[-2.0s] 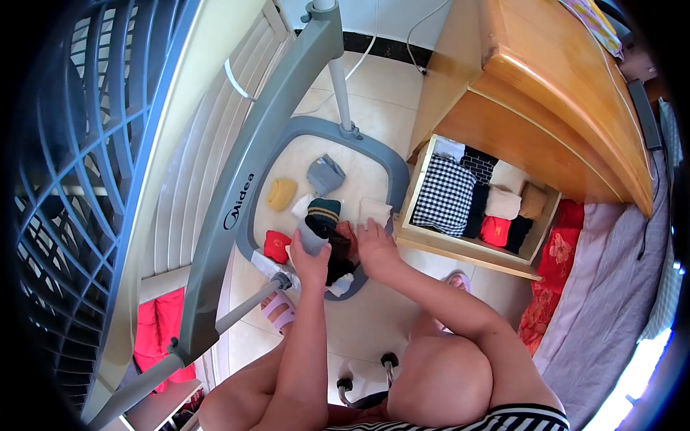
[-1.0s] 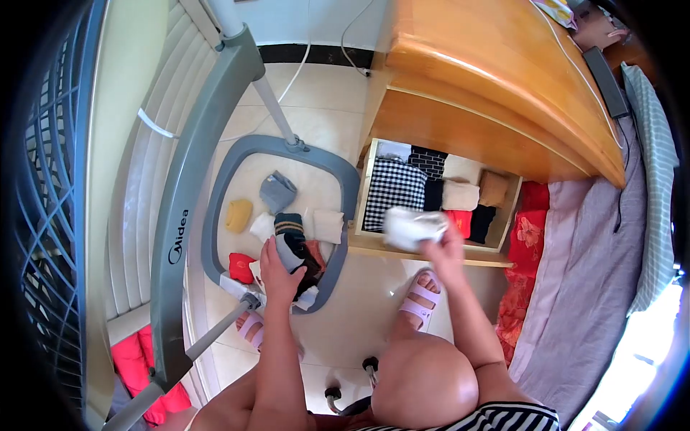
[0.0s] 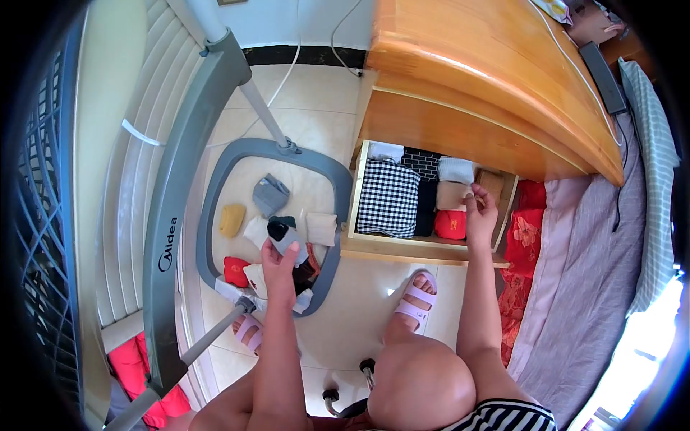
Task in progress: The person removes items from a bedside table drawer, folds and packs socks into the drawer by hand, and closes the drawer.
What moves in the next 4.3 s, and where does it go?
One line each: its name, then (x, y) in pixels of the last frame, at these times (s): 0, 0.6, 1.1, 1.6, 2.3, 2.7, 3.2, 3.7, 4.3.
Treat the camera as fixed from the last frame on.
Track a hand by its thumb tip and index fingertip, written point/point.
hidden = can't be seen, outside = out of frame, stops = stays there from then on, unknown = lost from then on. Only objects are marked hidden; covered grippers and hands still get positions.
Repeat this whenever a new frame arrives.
light gray socks with black cuff: (286, 239) (350, 245) (445, 216) (431, 216) stops
dark brown socks: (305, 269) (305, 269) (305, 269) (305, 269) (305, 269) (305, 269) (291, 266) (297, 266) (277, 270)
rust orange socks: (313, 256) (313, 256) (313, 256) (313, 256) (313, 256) (313, 256) (313, 256) (292, 254) (268, 249)
left hand: (293, 245)/(277, 234) (325, 245)/(344, 229) (352, 251)/(353, 239) (314, 243)/(317, 235) (305, 246)/(308, 239) (292, 248)/(295, 240) (267, 263)/(262, 256) (288, 268)/(279, 260) (241, 245)/(255, 240)
right hand: (470, 195)/(472, 187) (361, 253)/(358, 227) (448, 220)/(452, 200) (434, 218)/(443, 197) (457, 194)/(461, 183) (454, 196)/(456, 185) (314, 288)/(304, 266) (298, 279)/(301, 253) (282, 284)/(280, 242)

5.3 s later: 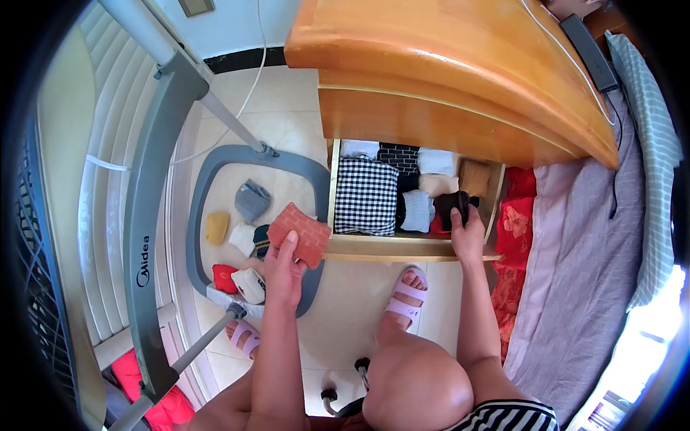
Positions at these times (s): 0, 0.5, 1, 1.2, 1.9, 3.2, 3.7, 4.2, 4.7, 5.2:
dark brown socks: (451, 207) (440, 219) stops
rust orange socks: (299, 234) (319, 239) (376, 251) (440, 229) (466, 218) (462, 227) stops
black socks: (273, 293) (273, 293) (273, 293) (273, 293) hidden (268, 297) (273, 287) (302, 297) (458, 185) (464, 189)
white and pale blue socks: (288, 305) (288, 305) (288, 305) (288, 305) (288, 305) (288, 305) (282, 306) (295, 297) (438, 172) (420, 171)
white socks with red motif: (249, 284) (249, 284) (249, 284) (249, 284) (249, 284) (254, 281) (257, 283) (263, 286) (267, 286) (272, 288)
left hand: (290, 234)/(292, 222) (313, 239)/(310, 226) (371, 256)/(367, 238) (379, 262)/(379, 247) (302, 260)/(306, 249) (257, 289)/(239, 268) (256, 286)/(236, 270) (256, 295)/(245, 279) (260, 295)/(249, 280) (265, 295)/(254, 279)
right hand: (456, 210)/(464, 204) (450, 220)/(456, 224) (381, 263)/(381, 231) (440, 235)/(444, 214) (471, 220)/(482, 206) (298, 313)/(268, 304) (297, 303)/(277, 291) (308, 307)/(294, 282) (446, 197)/(457, 177) (461, 202)/(463, 188)

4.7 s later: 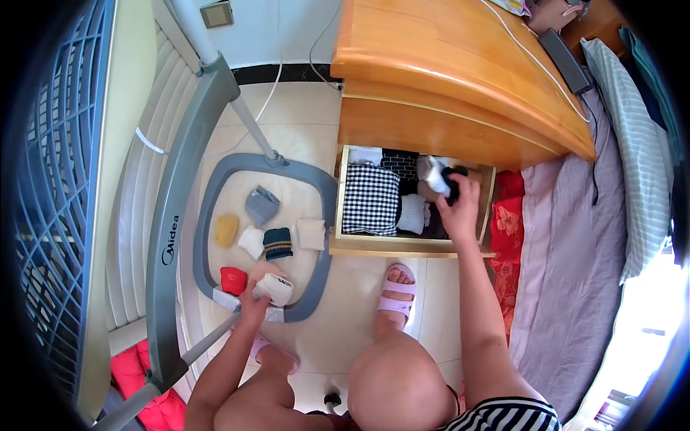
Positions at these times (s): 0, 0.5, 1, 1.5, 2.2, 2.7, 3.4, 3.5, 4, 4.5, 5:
black socks: (454, 183) (459, 189) (458, 170) stops
white and pale blue socks: (436, 176) (418, 176) stops
white socks with red motif: (274, 289) (279, 291) (280, 291) (283, 293) (317, 269) (454, 193) (449, 194) stops
cream socks: (310, 234) (310, 234) (310, 234) (310, 234) (310, 234) (310, 234) (310, 234) (310, 234) (308, 234) (272, 261) (474, 198)
left hand: (268, 296)/(257, 282) (272, 296)/(262, 281) (274, 300)/(267, 285) (278, 301)/(271, 293) (297, 279)/(297, 272) (298, 279)/(307, 276) (288, 286)/(295, 283) (284, 286)/(290, 282) (271, 285)/(277, 281) stops
right hand: (443, 196)/(453, 178) (456, 202)/(458, 189) (454, 191)/(454, 165) (453, 209)/(451, 194) (329, 276)/(329, 245) (459, 199)/(467, 190) (326, 260)/(311, 249) (302, 265)/(286, 254) (304, 235)/(302, 221) (286, 278)/(286, 258) (466, 206)/(474, 203)

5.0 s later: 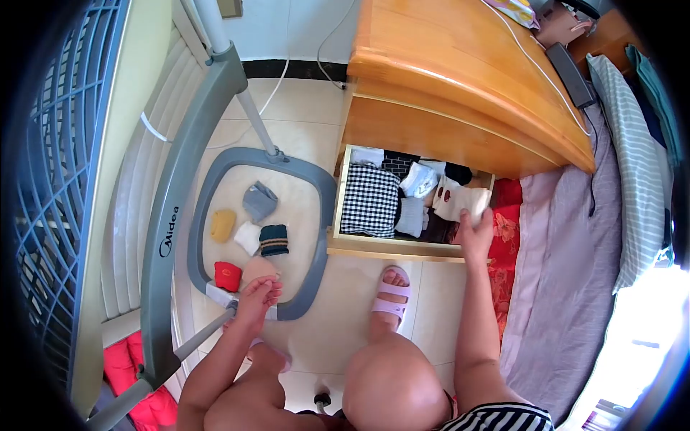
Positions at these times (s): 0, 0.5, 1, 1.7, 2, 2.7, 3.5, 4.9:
cream socks: (473, 204) (476, 189) stops
pale pink socks: (259, 270) (259, 270) (261, 271) (283, 285) (304, 271) (381, 161) (378, 151) (378, 151)
dark green striped socks: (274, 239) (274, 239) (274, 239) (274, 239) (274, 239) (274, 239) (274, 239) (392, 207)
left hand: (268, 283)/(273, 279) (273, 280)/(279, 278) (259, 283)/(248, 263) (272, 286)/(271, 282) (293, 276)/(290, 270) (297, 275)/(303, 270) (269, 280)/(271, 275) (267, 281)/(269, 274)
right hand: (465, 211)/(473, 208) (467, 209)/(487, 194) (396, 245)/(394, 227) (340, 282)/(334, 274) (317, 291)/(321, 256) (401, 159)/(400, 164) (284, 244)/(278, 236) (399, 216)/(414, 201)

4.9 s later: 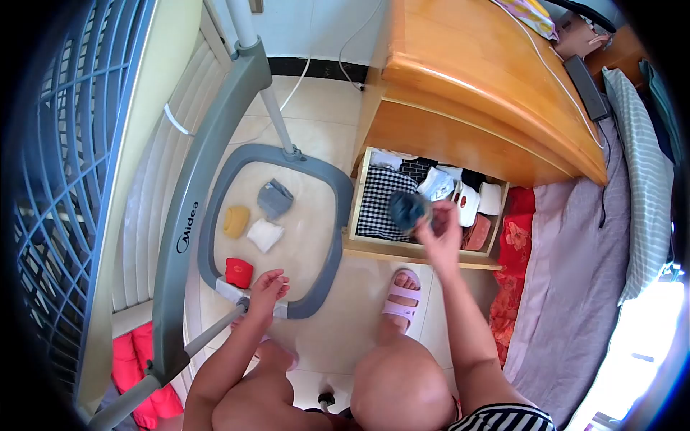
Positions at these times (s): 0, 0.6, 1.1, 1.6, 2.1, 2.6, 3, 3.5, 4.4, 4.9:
dark green striped socks: (410, 211) (464, 177) hidden hidden hidden hidden hidden hidden hidden hidden
red socks with gold emblem: (238, 273) (238, 273) (239, 267) (247, 269) (267, 266) (337, 245) (432, 193) (426, 177) stops
left hand: (280, 280)/(282, 273) (280, 277)/(282, 269) (253, 274)/(236, 258) (252, 276)/(224, 264) (269, 270)/(250, 263) (330, 262)/(316, 235) (323, 273)/(318, 251) (313, 272)/(313, 258) (261, 236)/(245, 228) (275, 243)/(262, 230)
right hand: (418, 220)/(433, 206) (459, 173)/(463, 168) (404, 236)/(399, 231) (381, 248)/(376, 245) (380, 250)/(374, 248) (342, 260)/(353, 225) (436, 195)/(449, 190) (438, 189)/(446, 184) (403, 241)/(399, 234) (402, 245)/(398, 236)

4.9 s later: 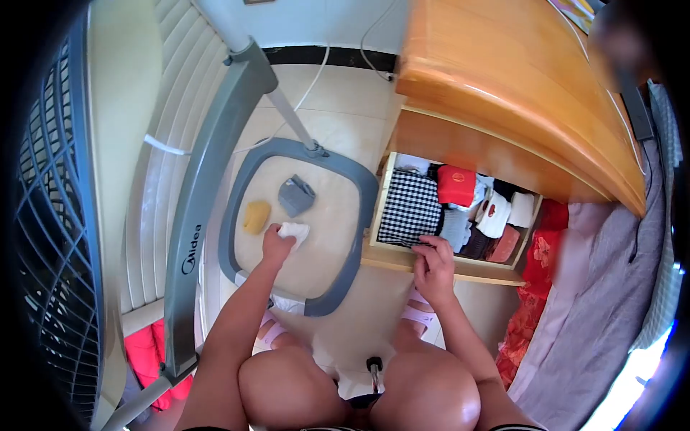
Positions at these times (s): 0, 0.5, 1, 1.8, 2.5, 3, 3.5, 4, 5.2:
plain white socks: (293, 234) (381, 240) (508, 197) hidden hidden hidden hidden hidden hidden
yellow socks: (256, 217) (256, 217) (256, 217) (256, 217) (274, 222) (292, 212) (412, 246) (510, 197) (505, 188)
blue-gray socks: (296, 195) (296, 195) (296, 195) (296, 195) (296, 195) (296, 195) (296, 195) (296, 195) (294, 214)
left hand: (294, 241)/(282, 227) (371, 254)/(369, 230) (358, 262)/(360, 242) (292, 237)/(289, 226) (273, 234)/(262, 216) (298, 218)/(288, 207) (395, 268)/(391, 235) (381, 264)/(384, 246) (291, 234)/(297, 217)
right hand: (422, 258)/(419, 249) (382, 257)/(392, 238) (510, 204)/(505, 204) (500, 222)/(499, 219) (445, 259)/(442, 257) (443, 258)/(440, 255) (409, 270)/(425, 234) (502, 201)/(516, 198) (438, 258)/(436, 251)

